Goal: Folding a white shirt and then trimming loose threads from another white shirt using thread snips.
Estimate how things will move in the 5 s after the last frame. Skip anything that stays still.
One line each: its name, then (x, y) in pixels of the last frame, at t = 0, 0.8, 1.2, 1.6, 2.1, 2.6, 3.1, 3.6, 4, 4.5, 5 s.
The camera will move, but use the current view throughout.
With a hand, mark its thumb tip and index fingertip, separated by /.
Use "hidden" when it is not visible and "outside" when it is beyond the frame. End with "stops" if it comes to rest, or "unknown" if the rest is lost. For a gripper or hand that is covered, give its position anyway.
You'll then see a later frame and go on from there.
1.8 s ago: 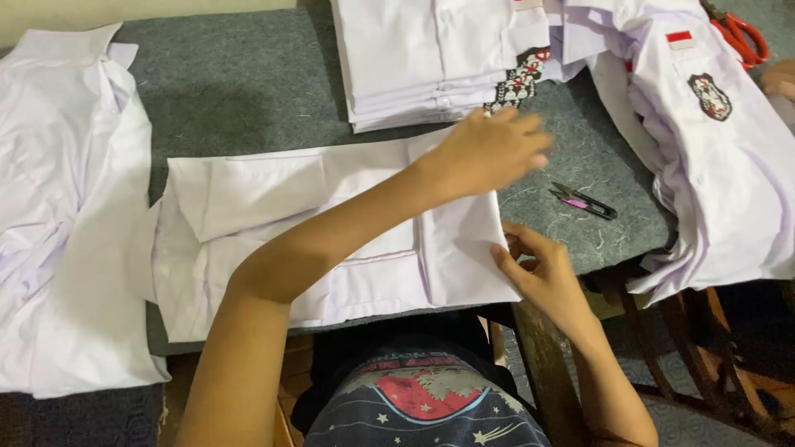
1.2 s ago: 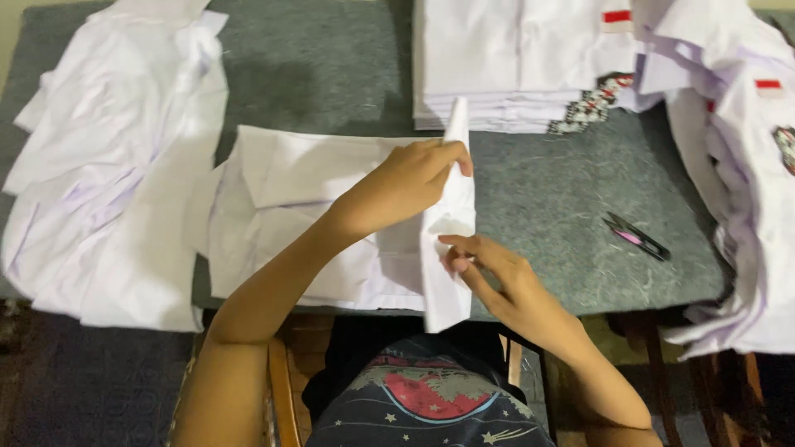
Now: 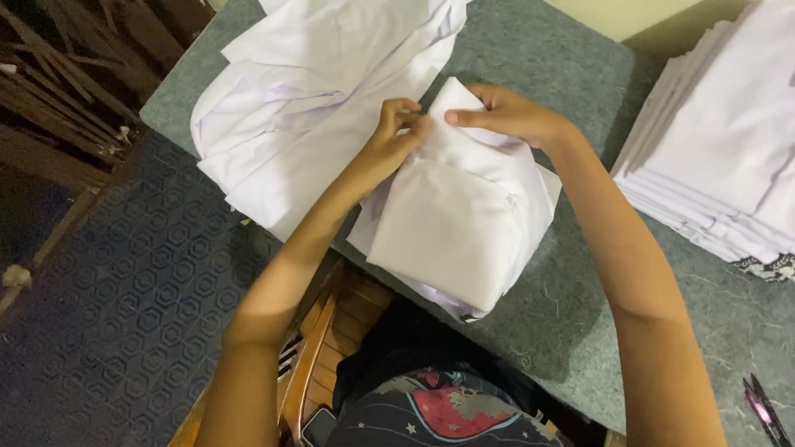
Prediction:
white collared shirt with badge: (455, 206) (448, 205) (451, 206) (467, 218) (594, 278) (604, 286) (630, 294) (623, 293) (605, 287) (623, 292) (606, 288)
left hand: (426, 120)/(416, 111) (372, 219)/(365, 205) (368, 215)/(352, 202) (375, 205)/(373, 215) (549, 187)/(540, 176) (588, 193)/(573, 184) (586, 185)/(569, 175) (530, 271)/(511, 263) (515, 280)/(503, 249) (512, 289)/(501, 288) (521, 295)/(505, 258)
right hand: (445, 116)/(442, 117) (451, 114)/(463, 115) (449, 117)/(472, 113) (489, 132)/(501, 156) (703, 263)/(683, 281) (712, 293)/(682, 301) (753, 322)/(732, 322) (744, 313)/(727, 315) (781, 332)/outside (741, 266)/(732, 267) outside

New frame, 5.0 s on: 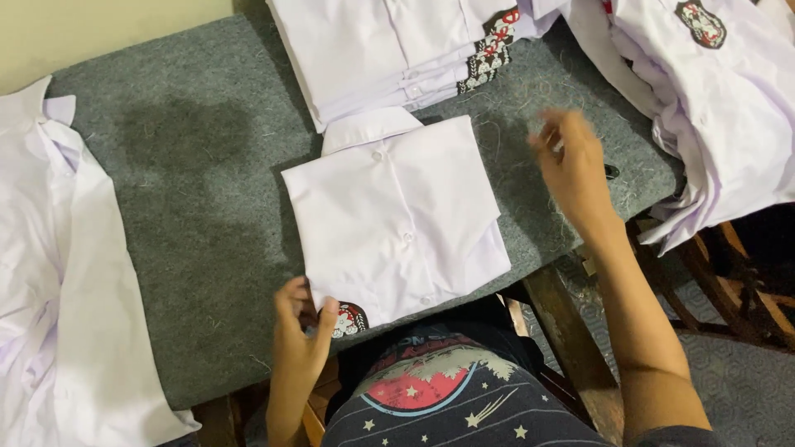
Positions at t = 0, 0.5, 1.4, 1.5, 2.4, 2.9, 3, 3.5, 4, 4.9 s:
left hand: (334, 304)/(308, 282) (450, 204)/(469, 180) (453, 173)/(480, 147) (452, 172)/(479, 147) (304, 319)/(306, 295) (321, 335)/(333, 337) (322, 337)/(332, 337) (331, 345)/(329, 348) (327, 344)/(326, 345) (320, 171)/(309, 159)
right hand: (535, 138)/(539, 120) (497, 216)/(491, 218) (502, 275)/(500, 249) (506, 272)/(512, 232) (271, 175)/(304, 172) (270, 177)/(299, 175) (270, 180)/(299, 178) (275, 177)/(300, 176) (271, 178)/(297, 176) (445, 109)/(448, 106)

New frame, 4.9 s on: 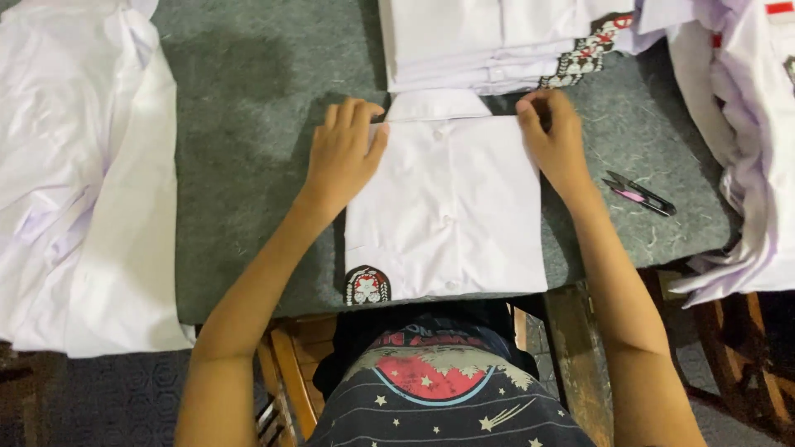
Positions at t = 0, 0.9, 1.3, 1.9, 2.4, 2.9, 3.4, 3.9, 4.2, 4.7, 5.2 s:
left hand: (385, 131)/(378, 117) (459, 188)/(474, 147) (455, 189)/(474, 148) (417, 187)/(396, 137) (407, 191)/(391, 143) (437, 262)/(437, 211) (336, 244)/(306, 197) (428, 190)/(420, 143) stops
right hand: (524, 102)/(527, 100) (447, 247)/(436, 238) (412, 305)/(392, 263) (444, 173)/(454, 128) (503, 169)/(517, 127) (456, 249)/(455, 207) (541, 227)/(555, 185) (439, 176)/(447, 131) (444, 174)/(449, 133) (460, 173)/(461, 134) (531, 151)/(536, 121)

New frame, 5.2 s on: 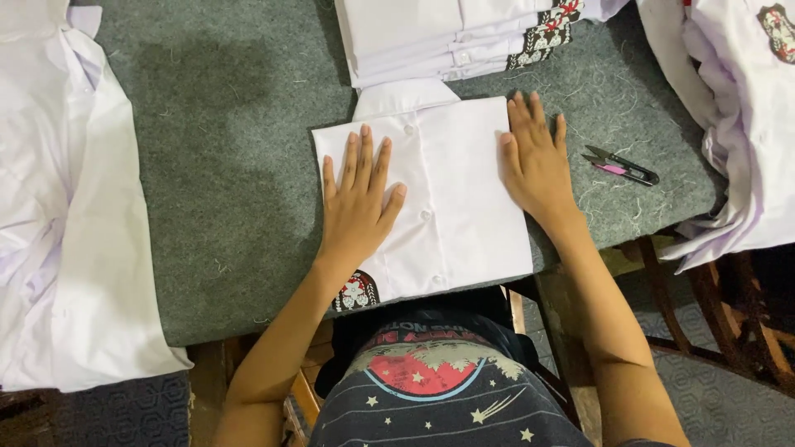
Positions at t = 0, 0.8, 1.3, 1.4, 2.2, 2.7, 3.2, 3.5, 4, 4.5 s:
left hand: (402, 187)/(389, 141) (401, 187)/(387, 140) (400, 187)/(387, 139) (400, 187)/(387, 140) (384, 188)/(361, 140) (367, 192)/(351, 147) (391, 255)/(389, 211) (370, 268)/(368, 223) (347, 259)/(327, 217) (347, 259)/(328, 217)
right hand: (503, 135)/(508, 102) (507, 100)/(496, 92) (506, 98)/(500, 93) (507, 98)/(499, 93) (508, 109)/(495, 107) (410, 212)/(402, 168) (416, 214)/(407, 172) (464, 224)/(455, 186) (466, 277)/(466, 257) (479, 247)/(482, 242)

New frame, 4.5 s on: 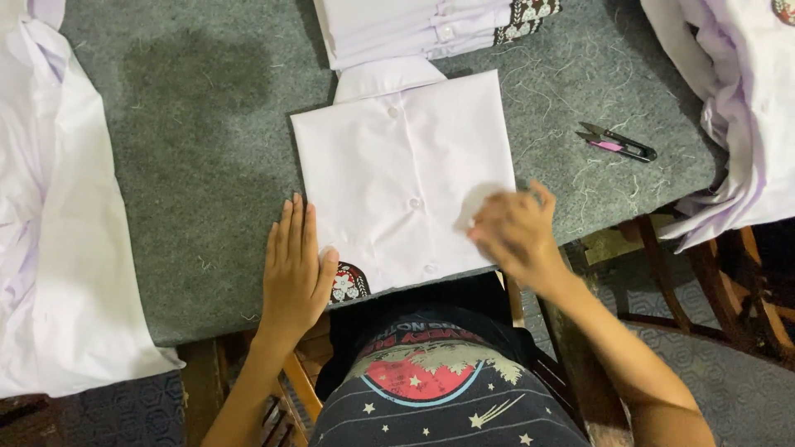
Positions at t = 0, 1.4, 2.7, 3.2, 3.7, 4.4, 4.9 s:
white collared shirt with badge: (409, 179) (409, 179) (405, 189) (324, 221) (378, 193) (414, 186) (416, 186)
left hand: (333, 252)/(312, 210) (303, 211)/(288, 173) (328, 183)/(315, 172) (368, 180)/(340, 111) (494, 184)/(497, 144) (297, 160)/(279, 122) (301, 123)/(306, 117)
right hand: (469, 235)/(472, 229) (580, 97)/(580, 75) (481, 196)/(471, 178) (378, 183)/(321, 184) (497, 120)/(469, 144) (494, 120)/(504, 93) (470, 76)/(466, 74)

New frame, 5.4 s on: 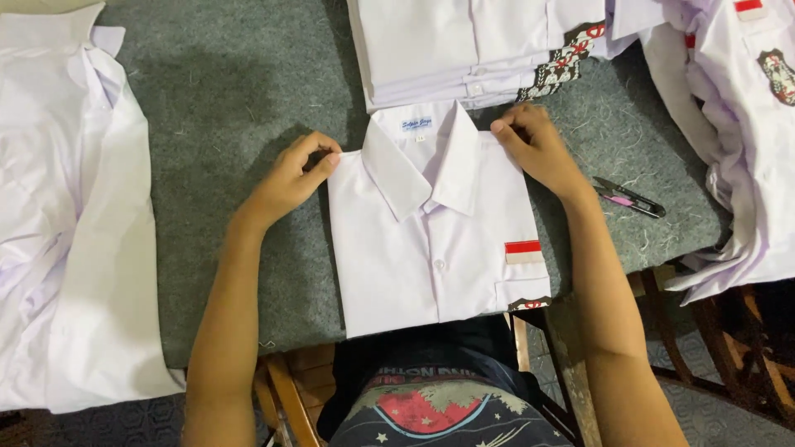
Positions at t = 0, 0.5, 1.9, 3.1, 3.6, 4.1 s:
left hand: (338, 155)/(342, 155) (337, 152)/(341, 158) (328, 155)/(335, 150) (326, 153)/(328, 141) (410, 195)/(403, 142) (413, 197)/(405, 146)
right hand: (496, 125)/(498, 131) (507, 121)/(514, 125) (502, 132)/(505, 114) (500, 134)/(504, 127) (434, 236)/(437, 185) (429, 241)/(438, 191)

